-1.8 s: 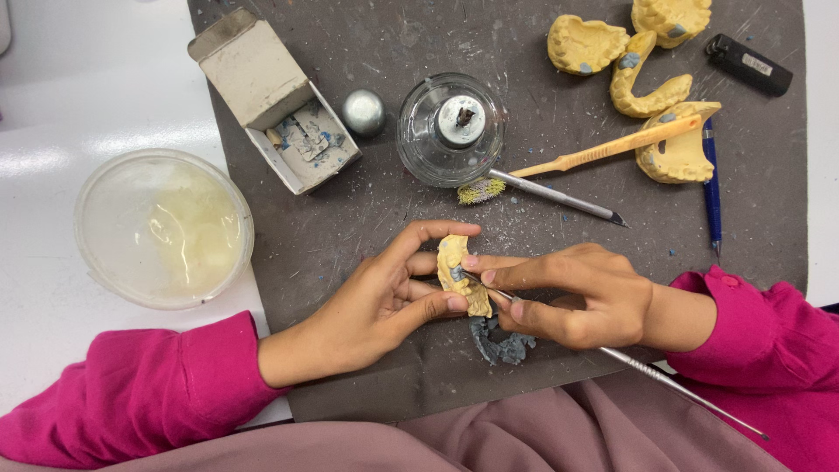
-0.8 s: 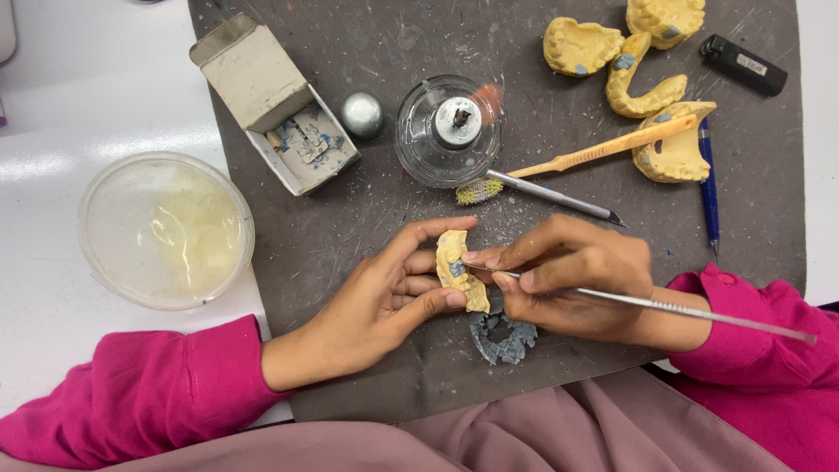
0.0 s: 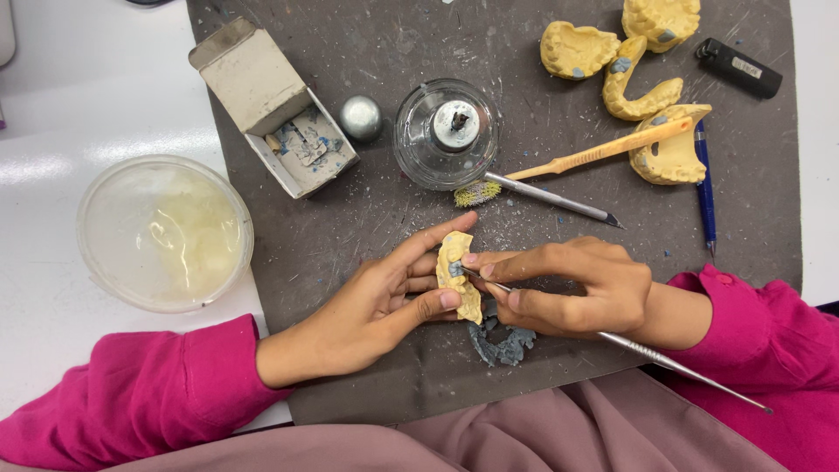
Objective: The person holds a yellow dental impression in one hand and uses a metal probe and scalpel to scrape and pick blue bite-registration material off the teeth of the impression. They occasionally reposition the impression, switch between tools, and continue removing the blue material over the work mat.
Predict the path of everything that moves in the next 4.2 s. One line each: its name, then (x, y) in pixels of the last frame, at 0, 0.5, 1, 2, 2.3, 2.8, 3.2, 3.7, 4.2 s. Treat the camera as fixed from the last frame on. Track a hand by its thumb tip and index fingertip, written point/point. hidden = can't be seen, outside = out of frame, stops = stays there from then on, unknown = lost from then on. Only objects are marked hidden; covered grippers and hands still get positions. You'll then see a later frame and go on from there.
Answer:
yellow partial dental cast with blue wax: (456, 275) (455, 272) (454, 273) (452, 273) (451, 271) (447, 273) (438, 270) (429, 280) (428, 280)
double-ended metal dental carver: (615, 338) (613, 339) (634, 297) (631, 293) (623, 306) (628, 307) (626, 277) (606, 342) (591, 347)
left hand: (453, 296)/(473, 216) (454, 295)/(468, 212) (452, 292)/(468, 207) (447, 288)/(469, 213) (447, 287)/(465, 207) (448, 295)/(465, 210) (435, 284)/(462, 211) (442, 295)/(470, 242) (443, 295)/(473, 242)
right hand: (491, 301)/(514, 294) (488, 289)/(510, 286) (499, 276)/(527, 262) (493, 277)/(523, 265) (490, 280)/(511, 276) (495, 289)/(516, 283) (504, 282)/(522, 266) (498, 318)/(500, 301) (509, 317)/(492, 309)

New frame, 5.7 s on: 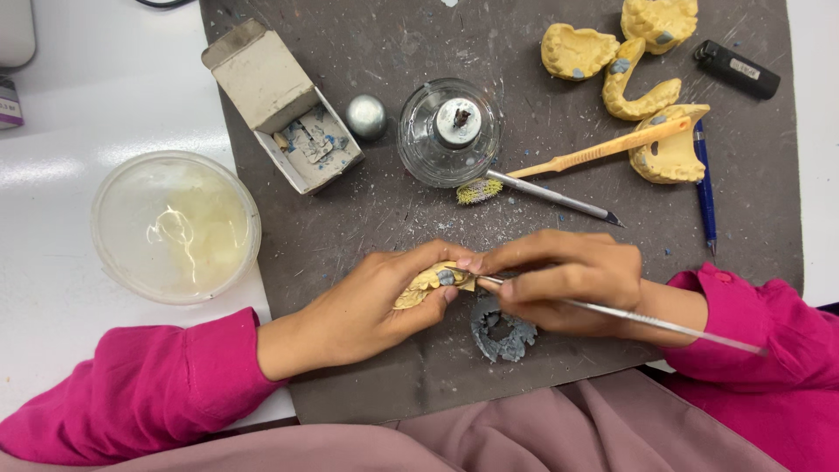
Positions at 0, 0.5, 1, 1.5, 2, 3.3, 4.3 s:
yellow partial dental cast with blue wax: (433, 282) (433, 280) (433, 282) (431, 280) (429, 273) (422, 253) (424, 255)
double-ended metal dental carver: (615, 312) (625, 217) (625, 217) (616, 209) (625, 160) (582, 135) (575, 152)
left hand: (452, 297)/(474, 263) (455, 292)/(474, 260) (455, 299)/(476, 264) (449, 296)/(473, 261) (448, 286)/(472, 255) (443, 264)/(460, 244) (445, 265)/(464, 244)
right hand: (496, 293)/(507, 280) (527, 228)/(548, 213) (530, 234)/(555, 214) (524, 230)/(555, 211) (506, 211)/(530, 196) (496, 178)/(507, 175) (480, 197)/(496, 192)

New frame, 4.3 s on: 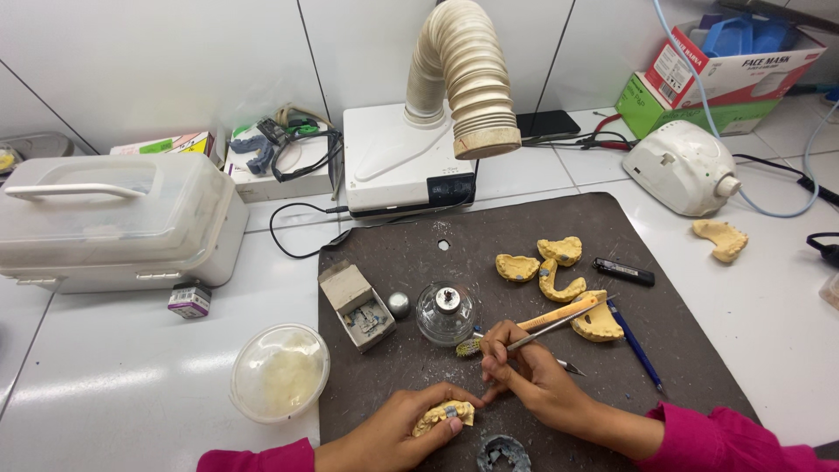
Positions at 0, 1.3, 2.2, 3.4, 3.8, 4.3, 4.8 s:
yellow partial dental cast with blue wax: (443, 416) (439, 418) (444, 381) (454, 396) stops
double-ended metal dental carver: (551, 326) (545, 325) (575, 349) (574, 402) (575, 393) (570, 394) (576, 384)
left hand: (461, 423)/(477, 407) (455, 427)/(474, 410) (442, 395)/(459, 349) (451, 404)/(473, 367) (449, 402)/(472, 370) stops
right hand: (486, 364)/(499, 361) (486, 368)/(496, 367) (518, 355)/(509, 343) (501, 400)/(511, 386) (502, 397)/(512, 383) (501, 392)/(512, 380) (504, 393)/(515, 374)

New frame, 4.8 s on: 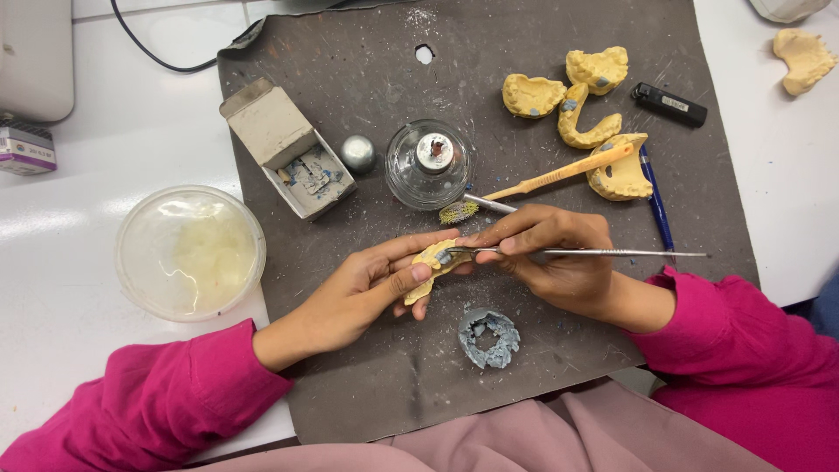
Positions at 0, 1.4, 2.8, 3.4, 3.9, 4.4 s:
double-ended metal dental carver: (577, 252) (571, 285) (561, 296) stops
left hand: (423, 269)/(453, 234) (427, 274)/(458, 240) (432, 287)/(454, 234) (433, 289)/(453, 236) (435, 292)/(452, 233) (432, 297)/(448, 233)
right hand: (489, 260)/(506, 241) (488, 280)/(511, 265) (473, 281)/(503, 275) stops

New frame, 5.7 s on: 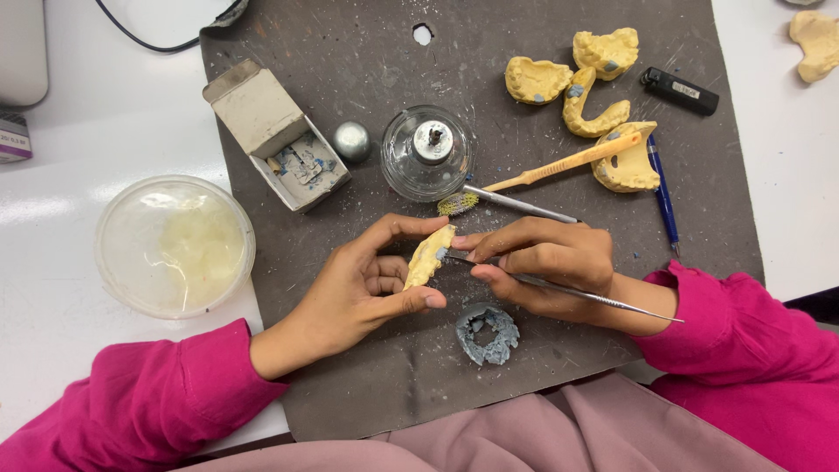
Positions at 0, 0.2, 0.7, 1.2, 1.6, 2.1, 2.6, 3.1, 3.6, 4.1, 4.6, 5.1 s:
yellow partial dental cast with blue wax: (427, 258) (428, 259) (427, 248) (427, 269) (427, 271) (425, 273) stops
double-ended metal dental carver: (562, 288) (559, 290) (568, 282) (550, 282) (581, 276) (569, 310) (572, 305) (569, 305) (559, 306) (580, 290) (578, 294) (578, 274)
left hand: (435, 299)/(444, 224) (438, 302)/(447, 228) (429, 265)/(451, 219) (436, 280)/(450, 251) (435, 283)/(447, 258) (436, 279)/(448, 257) (439, 280)/(449, 255) (433, 284)/(444, 264) (428, 284)/(439, 263) (435, 283)/(445, 260) stops
right hand: (480, 275)/(503, 266) (474, 279)/(500, 264) (481, 269)/(505, 262) (483, 276)/(491, 262) (489, 283)/(506, 262) (478, 292)/(506, 281) (477, 295)/(502, 286) (477, 295)/(498, 285) (468, 296)/(496, 285) (483, 283)/(514, 275) (479, 290)/(511, 278) (497, 281)/(522, 267)

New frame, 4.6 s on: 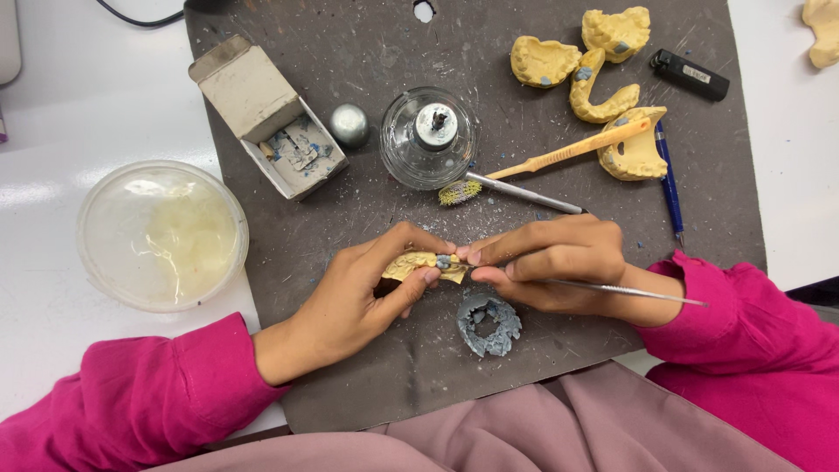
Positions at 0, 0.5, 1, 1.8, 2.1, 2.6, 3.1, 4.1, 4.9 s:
double-ended metal dental carver: (581, 285) (582, 264) (588, 273) (578, 289) (583, 276) (578, 266) (577, 282) (579, 286) (578, 294)
right hand: (479, 280)/(513, 269) (498, 271)/(524, 257) (485, 266)/(509, 259) (479, 284)/(491, 270) (477, 275)/(497, 265) (478, 267)/(504, 257) (472, 280)/(495, 265) (475, 281)/(492, 268) (472, 285)/(490, 271)

